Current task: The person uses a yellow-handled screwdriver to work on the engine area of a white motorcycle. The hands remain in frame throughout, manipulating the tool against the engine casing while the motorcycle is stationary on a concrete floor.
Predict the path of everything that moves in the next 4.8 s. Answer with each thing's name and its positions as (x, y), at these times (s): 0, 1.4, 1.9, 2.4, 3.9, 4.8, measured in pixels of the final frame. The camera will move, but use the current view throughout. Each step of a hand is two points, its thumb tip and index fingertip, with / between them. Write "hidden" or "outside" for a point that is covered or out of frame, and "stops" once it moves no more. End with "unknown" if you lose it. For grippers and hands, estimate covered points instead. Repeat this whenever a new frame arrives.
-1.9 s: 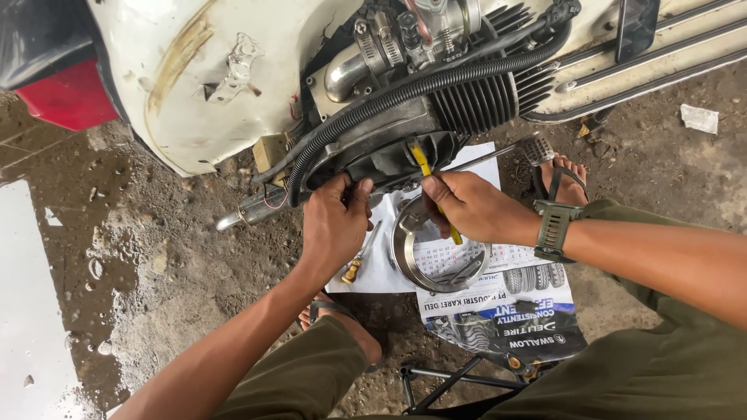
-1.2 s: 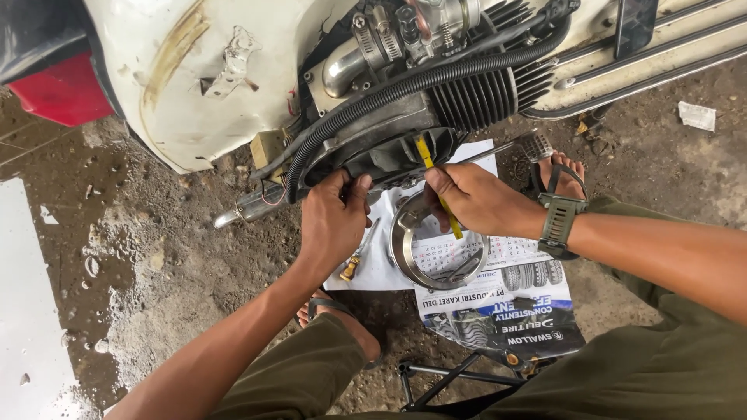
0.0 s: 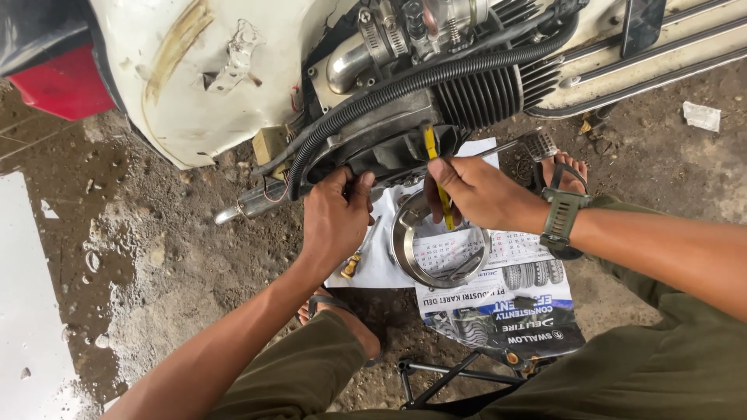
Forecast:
right hand: (433, 158)/(434, 208) (435, 173)/(434, 217) (433, 170)/(433, 213) (434, 170)/(433, 216) (434, 174)/(430, 218) (431, 163)/(436, 211)

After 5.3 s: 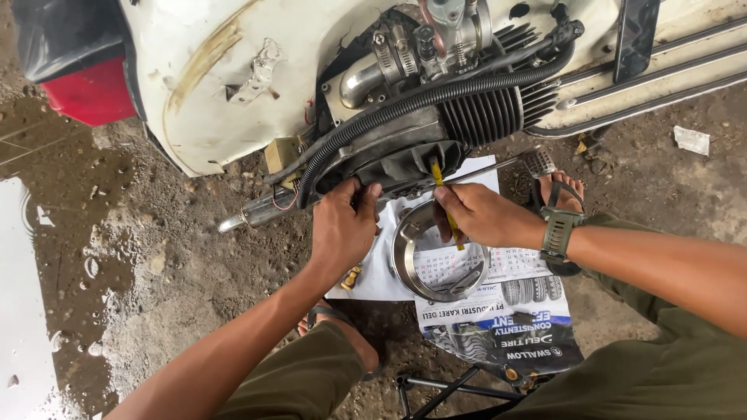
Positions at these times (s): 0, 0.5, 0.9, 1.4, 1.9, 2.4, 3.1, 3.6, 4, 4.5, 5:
yellow-handled brush-like tool: (446, 202) (456, 200) (443, 181) (447, 184) (447, 185) (450, 186) stops
right hand: (439, 190)/(443, 233) (454, 182)/(459, 220) (449, 171)/(444, 208) (456, 197)/(458, 196) (452, 193)/(456, 194) (455, 200)/(456, 207) (456, 200)/(457, 209) (452, 199)/(455, 209) (453, 197)/(454, 209) (456, 199)/(457, 212) (458, 202)/(457, 212)

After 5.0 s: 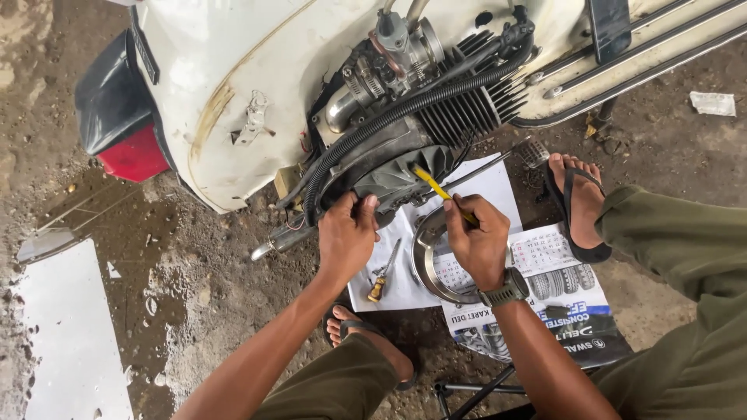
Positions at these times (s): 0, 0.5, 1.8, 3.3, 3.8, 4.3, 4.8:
yellow-handled brush-like tool: (444, 194) (436, 193) (445, 197) (451, 201) (452, 189) (448, 195) (427, 220)
right hand: (451, 202)/(452, 212) (445, 205)/(449, 213) (447, 210)/(444, 223) (454, 215)/(447, 225) (454, 199)/(450, 211) (451, 206)/(449, 219) (436, 227)/(438, 230)

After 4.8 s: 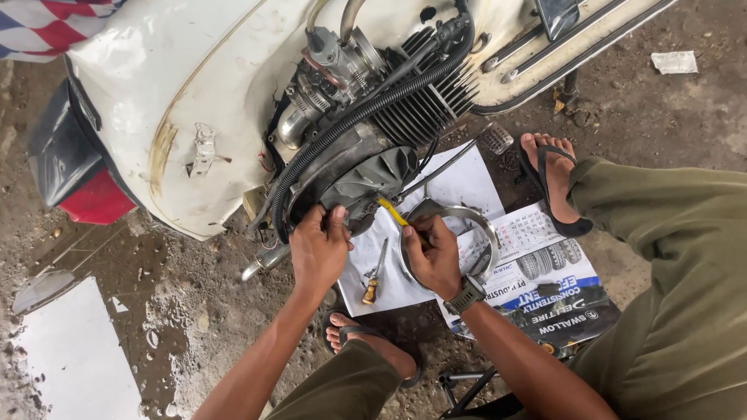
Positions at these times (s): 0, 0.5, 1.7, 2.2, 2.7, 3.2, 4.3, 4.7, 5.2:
yellow-handled brush-like tool: (400, 220) (431, 207) (408, 222) (422, 204) (418, 190) (414, 197) (417, 192) (416, 193) (410, 204)
right hand: (410, 226)/(413, 229) (439, 218)/(434, 221) (414, 229)/(412, 238) (428, 213)/(423, 217) (427, 198)/(420, 205) (422, 209)/(415, 218) (423, 199)/(413, 201) (422, 202)/(415, 207) (413, 217)/(409, 223)

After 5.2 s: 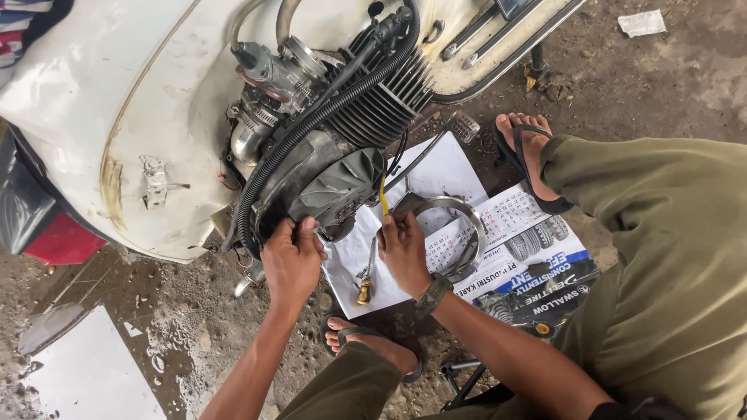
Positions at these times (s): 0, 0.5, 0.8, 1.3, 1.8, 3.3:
yellow-handled brush-like tool: (384, 203) (385, 200) (383, 201) (385, 198) (390, 187) (384, 236)
right hand: (388, 216)/(385, 222) (389, 213)/(385, 219) (388, 215)/(383, 222) (391, 210)/(386, 215) (397, 195)/(390, 201) (388, 248)/(387, 254)

